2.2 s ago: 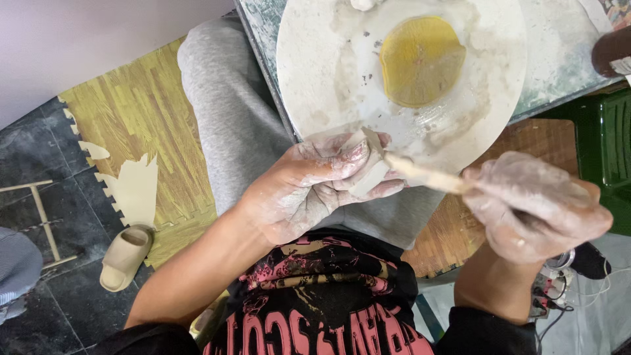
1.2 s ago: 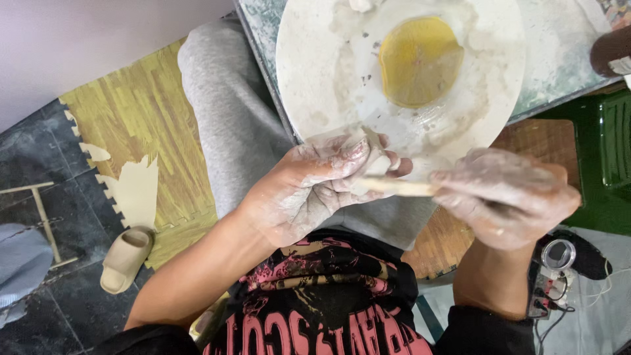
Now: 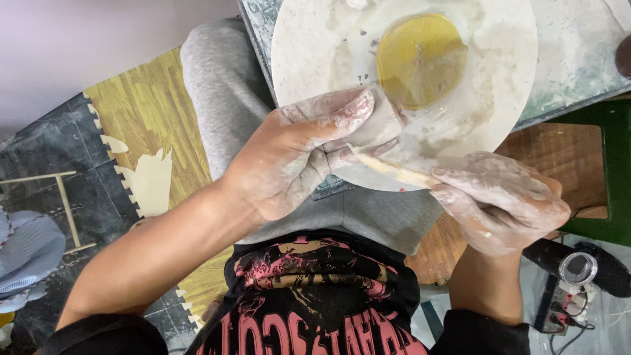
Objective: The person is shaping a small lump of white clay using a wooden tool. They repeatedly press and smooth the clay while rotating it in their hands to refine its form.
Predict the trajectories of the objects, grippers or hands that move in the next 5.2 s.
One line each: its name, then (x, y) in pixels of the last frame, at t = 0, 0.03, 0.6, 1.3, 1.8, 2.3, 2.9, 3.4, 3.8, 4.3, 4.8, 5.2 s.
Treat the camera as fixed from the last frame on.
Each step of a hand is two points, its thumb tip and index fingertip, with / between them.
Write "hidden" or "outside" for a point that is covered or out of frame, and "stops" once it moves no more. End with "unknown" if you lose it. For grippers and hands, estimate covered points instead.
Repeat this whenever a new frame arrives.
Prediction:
small white clay block: (375, 122) (375, 122) (373, 135) (373, 144) (355, 153) (356, 148) (343, 159) (334, 151) (333, 155) (330, 140) (319, 143) (320, 145)
wooden modeling knife: (396, 172) (396, 171) (418, 168) (386, 190) (426, 154) (462, 149) (415, 163) (407, 174) (393, 163) (360, 151) (351, 185) (353, 137)
left hand: (345, 118)/(368, 92) (345, 119)/(369, 94) (344, 126)/(367, 111) (351, 130)/(375, 120) (336, 139)/(364, 135) (331, 148)/(374, 132) (327, 163)/(345, 140) (325, 157)/(334, 135) (318, 157)/(340, 140) (312, 143)/(330, 132) (313, 147)/(323, 124) (297, 132)/(342, 130)
right hand: (438, 180)/(458, 164) (436, 180)/(455, 164) (473, 181)/(487, 171) (422, 194)/(444, 180) (476, 176)/(489, 163) (486, 190)/(493, 162) (439, 195)/(449, 175) (431, 205)/(443, 185) (420, 197)/(436, 182) (386, 190)/(392, 173) (376, 221)/(386, 200) (387, 188)/(400, 164)

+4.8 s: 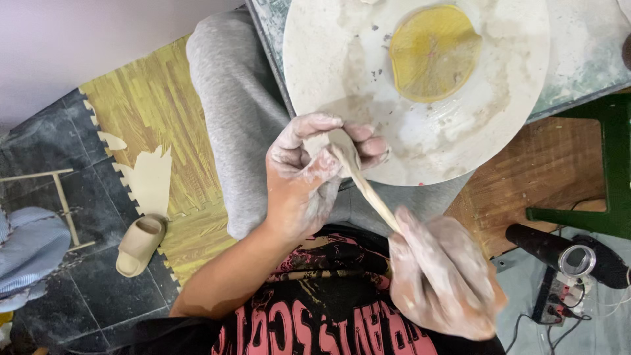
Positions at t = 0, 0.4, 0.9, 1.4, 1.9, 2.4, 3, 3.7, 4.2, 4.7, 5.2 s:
small white clay block: (334, 149) (335, 151) (335, 144) (335, 150) (335, 151) (324, 155) (332, 156) (359, 127) (353, 137) (348, 157) (352, 139)
wooden modeling knife: (369, 192) (368, 142) (342, 165) (315, 209) (344, 169) (382, 169) (339, 227) (454, 105) (448, 150) (406, 164) (374, 184)
left hand: (329, 154)/(338, 130) (313, 139)/(357, 136) (314, 147)/(343, 131) (318, 138)/(345, 129) (314, 146)/(348, 129) (310, 126)/(342, 147) (306, 133)/(329, 132) (344, 126)/(364, 92) (346, 143)/(365, 108) (334, 149)/(360, 125) (332, 129)/(360, 107)
right hand: (393, 227)/(406, 208) (403, 193)/(418, 171) (379, 219)/(383, 204) (357, 242)/(364, 227) (382, 218)/(387, 200) (412, 215)/(426, 194) (363, 264)/(365, 229) (462, 174)/(468, 144) (466, 197)/(482, 167) (427, 191)/(449, 171) (401, 216)/(410, 197)

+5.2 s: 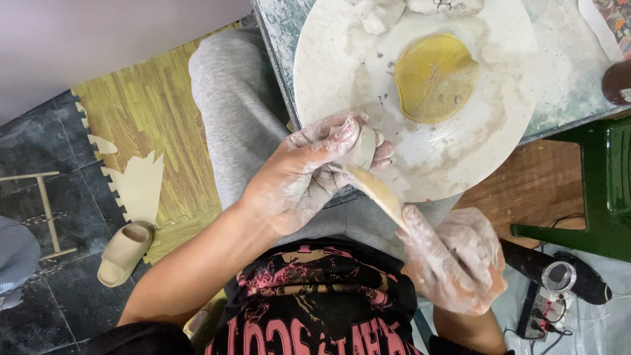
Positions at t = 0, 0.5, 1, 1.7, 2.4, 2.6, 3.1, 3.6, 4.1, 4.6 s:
small white clay block: (359, 150) (365, 135) (370, 145) (370, 152) (364, 152) (369, 145) (366, 138) (367, 145) (364, 150) (368, 152)
wooden modeling knife: (378, 194) (418, 190) (397, 197) (409, 198) (469, 155) (452, 158) (384, 185) (383, 188) (385, 196) (389, 204)
left hand: (341, 140)/(366, 121) (333, 125)/(361, 105) (338, 145)/(361, 121) (336, 149)/(364, 126) (329, 142)/(367, 127) (340, 148)/(373, 130) (316, 122)/(361, 112) (318, 133)/(359, 119) (326, 139)/(362, 122) (336, 140)/(367, 121)
right hand: (403, 226)/(414, 206) (445, 229)/(457, 216) (431, 234)/(442, 224) (449, 224)/(454, 213) (493, 206)/(500, 187) (479, 210)/(490, 191) (421, 218)/(433, 206) (425, 214)/(432, 203) (427, 220)/(435, 211) (432, 229)/(441, 220)

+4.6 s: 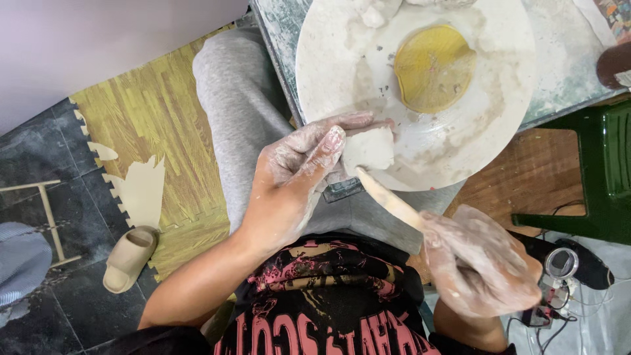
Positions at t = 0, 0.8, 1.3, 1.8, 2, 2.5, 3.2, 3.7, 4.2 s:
small white clay block: (369, 151) (369, 151) (357, 149) (352, 152) (351, 169) (359, 176) (372, 140) (383, 132) (372, 133)
wooden modeling knife: (391, 201) (393, 176) (400, 170) (406, 200) (401, 197) (443, 194) (401, 189) (423, 146) (400, 139)
left hand: (336, 140)/(366, 120) (321, 134)/(367, 121) (314, 137)/(355, 120) (318, 120)/(354, 126) (331, 119)/(364, 145) (356, 138)/(380, 148) (354, 138)/(381, 111) (358, 143)/(370, 99) (333, 111)/(375, 97)
right hand: (436, 226)/(444, 216) (433, 206)/(438, 198) (434, 203)/(437, 194) (452, 212)/(461, 199) (451, 218)/(456, 206) (505, 226)/(509, 211) (422, 229)/(434, 224) (424, 199)/(438, 162) (397, 200)/(402, 190)

